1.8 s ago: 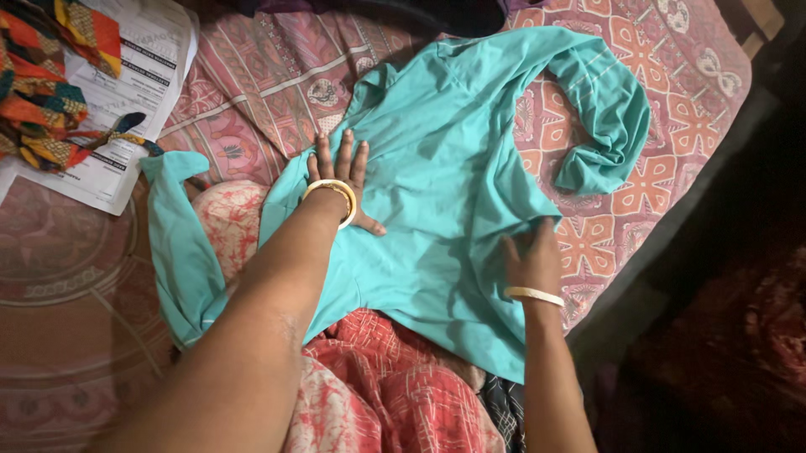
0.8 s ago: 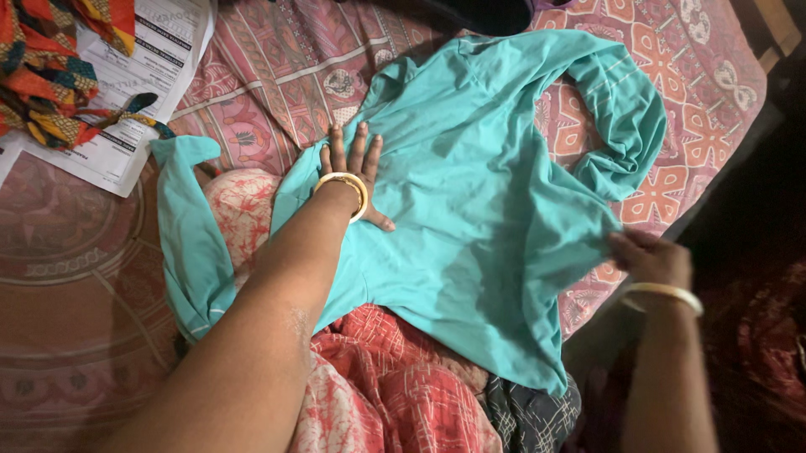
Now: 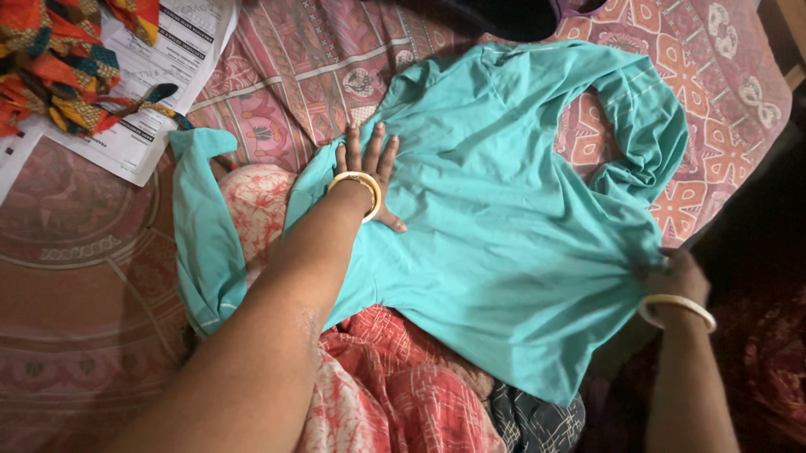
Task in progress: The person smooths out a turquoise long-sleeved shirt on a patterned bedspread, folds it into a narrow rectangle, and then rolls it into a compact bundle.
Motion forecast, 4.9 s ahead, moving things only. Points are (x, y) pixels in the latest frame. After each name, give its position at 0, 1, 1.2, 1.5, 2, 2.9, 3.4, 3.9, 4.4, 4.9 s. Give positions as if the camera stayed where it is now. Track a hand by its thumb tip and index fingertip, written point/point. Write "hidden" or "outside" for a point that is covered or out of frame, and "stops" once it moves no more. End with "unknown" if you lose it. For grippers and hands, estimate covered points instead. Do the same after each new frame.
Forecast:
turquoise long-sleeved shirt: (479, 214) (480, 216) (477, 218) (475, 227) (471, 226) (492, 232) (477, 227) (482, 236) (478, 240) (470, 247)
left hand: (402, 231)/(394, 136) (417, 155)/(388, 118) (419, 99)/(396, 94) (418, 86)/(396, 90) (401, 49)/(393, 44) (339, 191)/(350, 138) (308, 334)/(325, 262) (268, 302)/(284, 287) (253, 268)/(259, 252) (244, 283)/(250, 258)
right hand: (630, 268)/(664, 248) (525, 262)/(574, 250) (519, 270)/(565, 256) (520, 276)/(562, 260) (517, 276)/(556, 261) (534, 284)/(577, 266) (521, 357)/(550, 344) (554, 366)/(559, 368) (579, 386)/(583, 391) (527, 390)/(545, 343)

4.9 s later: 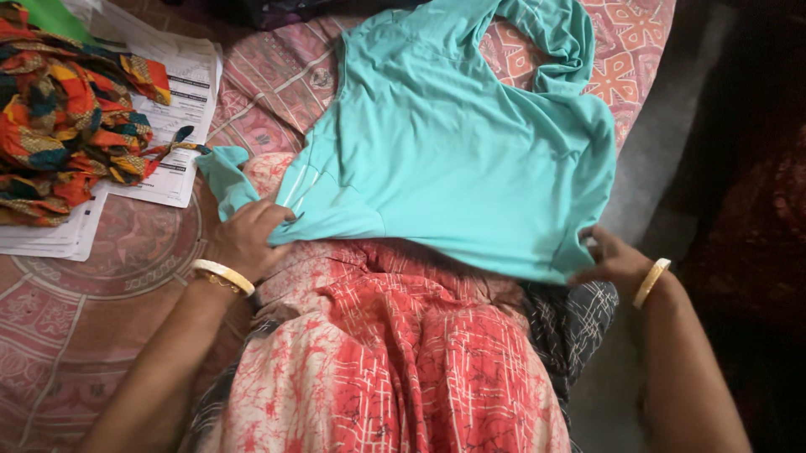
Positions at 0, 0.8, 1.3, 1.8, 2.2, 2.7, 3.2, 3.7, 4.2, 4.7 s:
turquoise long-sleeved shirt: (453, 157) (451, 165) (455, 164) (456, 165) (470, 162) (477, 173) (485, 176) (495, 179) (494, 175) (481, 177)
left hand: (293, 244)/(289, 216) (304, 254)/(292, 224) (308, 252)/(291, 222) (306, 254)/(288, 224) (286, 258)/(290, 223) (284, 272)/(275, 245) (350, 149)/(330, 127) (335, 158)/(324, 148) (307, 133)/(299, 132) (304, 163)/(290, 148)
right hand: (575, 276)/(575, 234) (562, 268)/(578, 262) (594, 256)/(587, 242) (591, 271)/(601, 252) (625, 293)/(636, 259) (625, 319)/(607, 289) (599, 325)/(603, 300) (603, 319)/(609, 301) (613, 320)/(614, 304) (601, 321)/(610, 295)

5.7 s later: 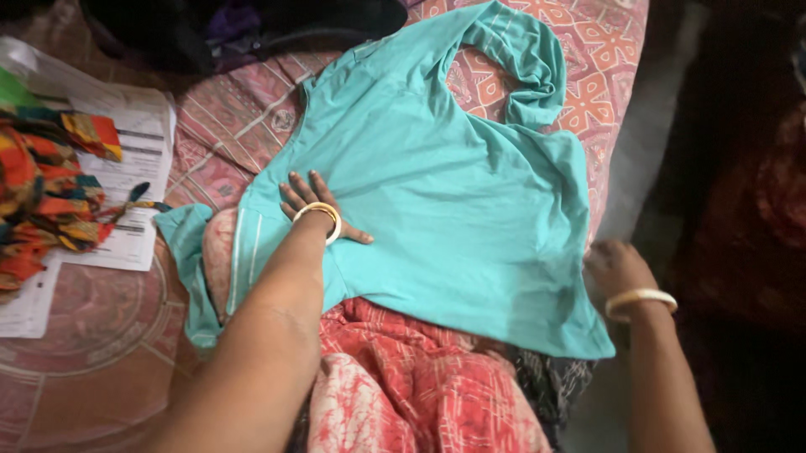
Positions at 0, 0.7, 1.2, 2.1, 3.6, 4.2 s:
turquoise long-sleeved shirt: (435, 208) (423, 202) (429, 203) (426, 205) (404, 194) (406, 198)
right hand: (589, 263)/(596, 255) (541, 177)/(563, 171) (604, 148)/(611, 159) (607, 166)/(590, 164) (369, 116)/(362, 79) (339, 84)/(339, 76)

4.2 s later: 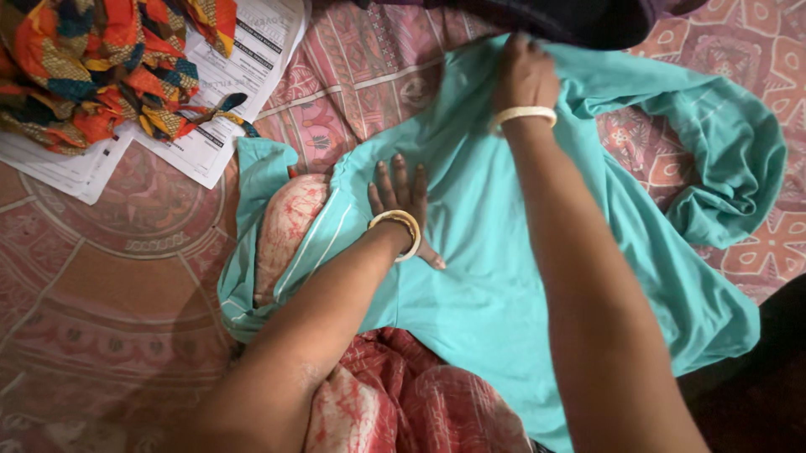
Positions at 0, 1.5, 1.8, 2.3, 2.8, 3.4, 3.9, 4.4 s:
turquoise long-sleeved shirt: (504, 233) (529, 236) (530, 239) (532, 253) (542, 270) (554, 267) (528, 268) (519, 289)
left hand: (440, 268)/(417, 165) (443, 262)/(420, 155) (441, 260)/(421, 153) (449, 259)/(422, 157) (532, 178)/(547, 122) (526, 136)/(549, 66) (381, 179)/(397, 124) (275, 351)/(309, 266)
right hand: (506, 58)/(512, 46) (730, 301)/(750, 314) (736, 301)/(788, 313) (630, 292)/(687, 292) (632, 307)/(688, 308) (633, 301)/(685, 299) (600, 331)/(660, 325) (543, 450)/(576, 429)

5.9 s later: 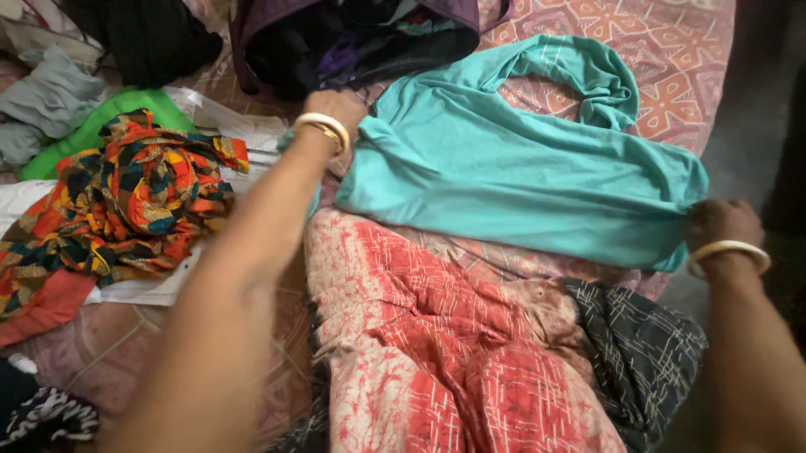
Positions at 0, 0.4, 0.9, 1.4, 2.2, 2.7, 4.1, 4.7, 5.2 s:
turquoise long-sleeved shirt: (510, 176) (507, 167) (507, 171) (501, 175) (500, 177) (483, 146) (471, 143) (485, 150) (489, 149)
left hand: (354, 122)/(356, 119) (383, 172)/(366, 144) (366, 182)/(360, 164) (360, 163)/(361, 156) (421, 210)/(386, 185) (448, 222)/(380, 183) (429, 206)/(389, 184) (413, 191)/(386, 177) (423, 194)/(391, 178)
right hand: (695, 222)/(697, 213) (649, 248)/(695, 231) (662, 261)/(681, 261) (699, 268)/(712, 260) (610, 242)/(637, 224) (470, 176)/(470, 158) (430, 211)/(408, 176) (511, 209)/(497, 205) (479, 222)/(484, 197)

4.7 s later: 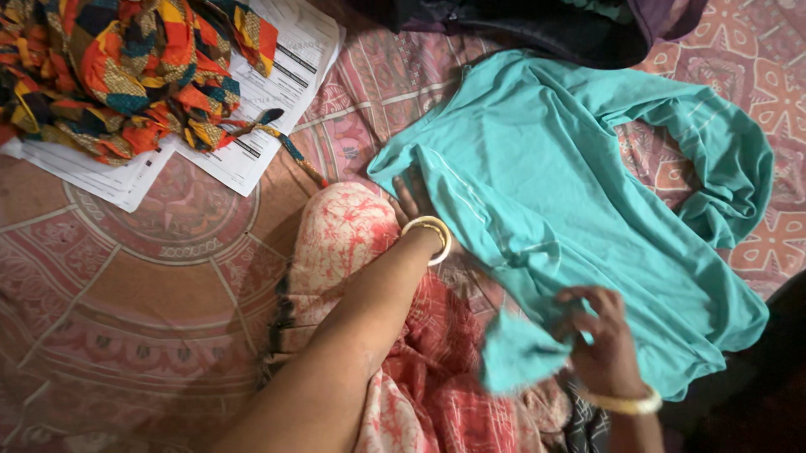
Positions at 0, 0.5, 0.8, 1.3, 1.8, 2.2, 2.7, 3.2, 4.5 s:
turquoise long-sleeved shirt: (567, 226) (568, 219) (569, 218) (576, 226) (580, 246) (584, 250) (595, 232) (593, 224) (607, 242)
left hand: (449, 196)/(427, 164) (459, 208)/(432, 167) (463, 214)/(433, 172) (457, 205)/(434, 168) (455, 219)/(434, 181) (459, 170)/(434, 166) (446, 157)/(445, 151) (451, 183)/(431, 137) (446, 184)/(457, 145)
right hand: (563, 330)/(552, 320) (512, 303)/(532, 278) (489, 268)/(501, 256) (525, 338)/(549, 315) (545, 381)/(594, 382) (591, 395)/(617, 375) (748, 382)/(770, 353) (686, 381)/(708, 366) (765, 412)/(755, 400)

